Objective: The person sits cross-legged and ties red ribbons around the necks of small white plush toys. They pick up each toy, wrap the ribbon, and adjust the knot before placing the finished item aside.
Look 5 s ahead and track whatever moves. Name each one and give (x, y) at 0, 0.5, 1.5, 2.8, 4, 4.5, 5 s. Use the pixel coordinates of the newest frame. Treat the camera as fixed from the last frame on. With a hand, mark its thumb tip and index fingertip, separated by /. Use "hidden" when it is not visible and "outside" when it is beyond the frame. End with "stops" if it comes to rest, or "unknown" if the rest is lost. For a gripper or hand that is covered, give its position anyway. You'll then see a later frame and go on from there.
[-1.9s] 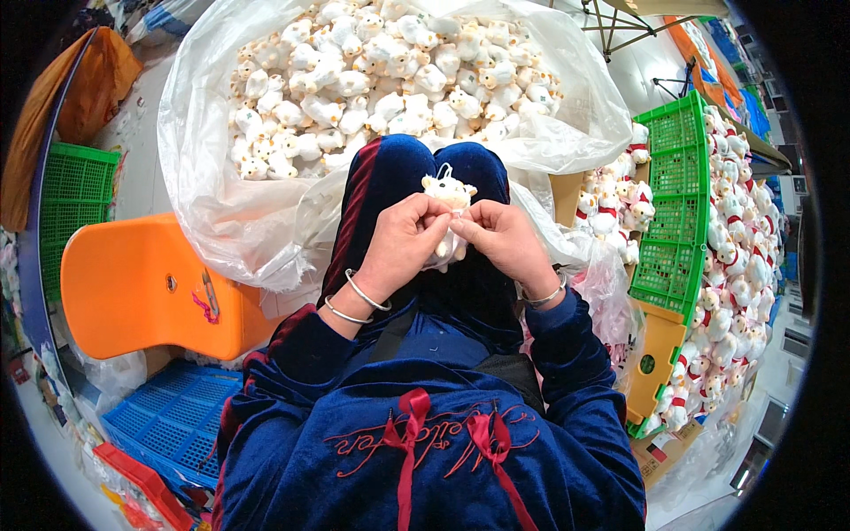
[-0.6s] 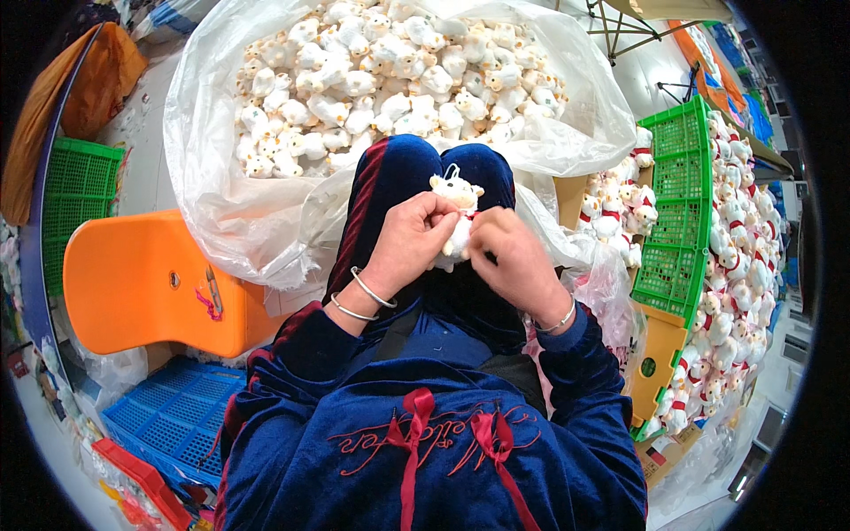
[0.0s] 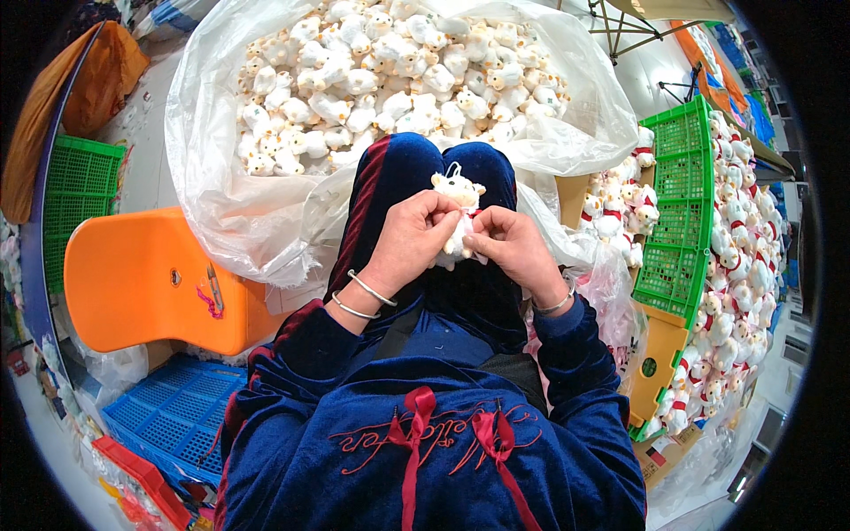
right hand: (464, 236)/(468, 236) (468, 215)/(466, 208) (468, 211)/(471, 206) (466, 221)/(471, 213) (465, 229)/(468, 221) stops

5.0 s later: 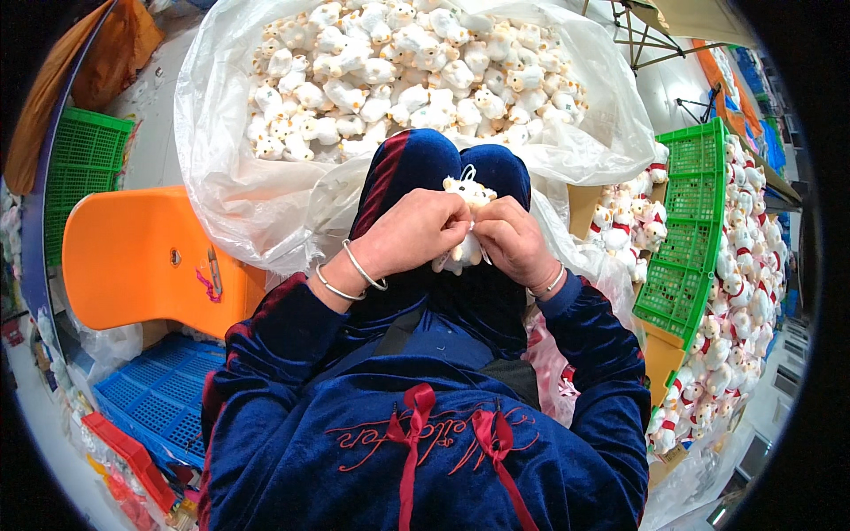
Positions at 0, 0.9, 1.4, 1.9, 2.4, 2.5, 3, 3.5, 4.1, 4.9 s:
right hand: (475, 237)/(477, 228) (473, 230)/(478, 222) (486, 230)/(492, 223) (487, 250)/(496, 245) (493, 267)/(497, 259) (494, 289)/(504, 281) (514, 199)/(507, 203) (486, 230)/(488, 224) (478, 223)/(478, 227) (470, 220)/(473, 227)

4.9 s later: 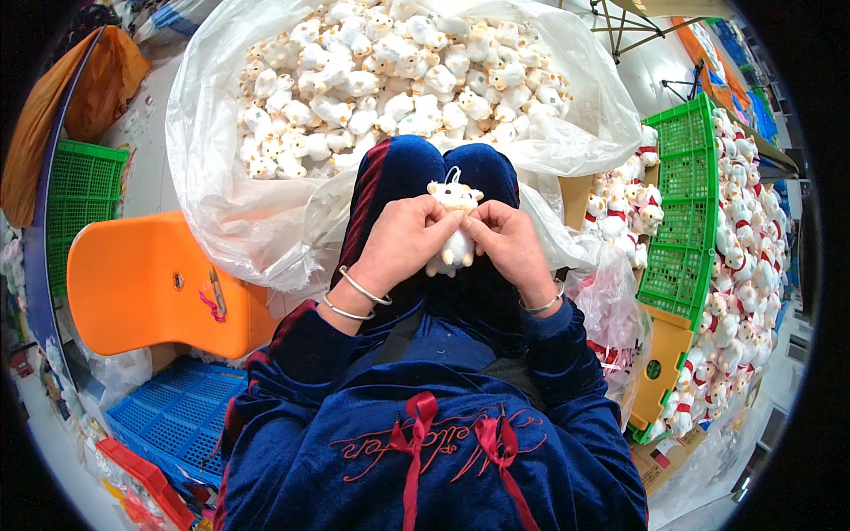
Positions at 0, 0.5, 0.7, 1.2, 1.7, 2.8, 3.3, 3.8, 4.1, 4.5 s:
right hand: (461, 222)/(465, 228) (468, 221)/(465, 228) (464, 217)/(463, 226) (469, 218)/(466, 229) (474, 217)/(469, 226) (471, 228)/(474, 225) (472, 228)/(476, 225) (475, 226)/(474, 226) (469, 237)/(472, 235) (467, 238)/(469, 234)

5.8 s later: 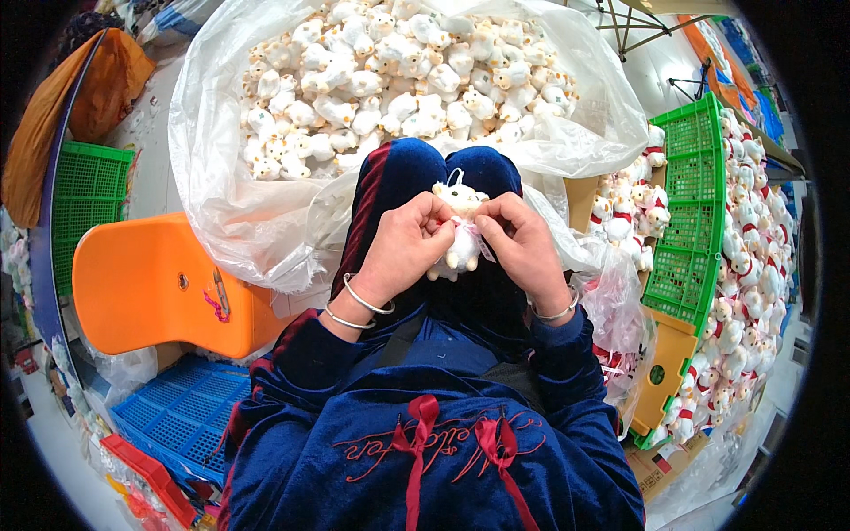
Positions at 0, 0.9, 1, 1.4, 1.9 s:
sheer pale pink ribbon: (464, 226) (452, 221) (448, 218) (455, 223) (456, 221)
right hand: (476, 226)/(475, 219) (457, 226)/(465, 222) stops

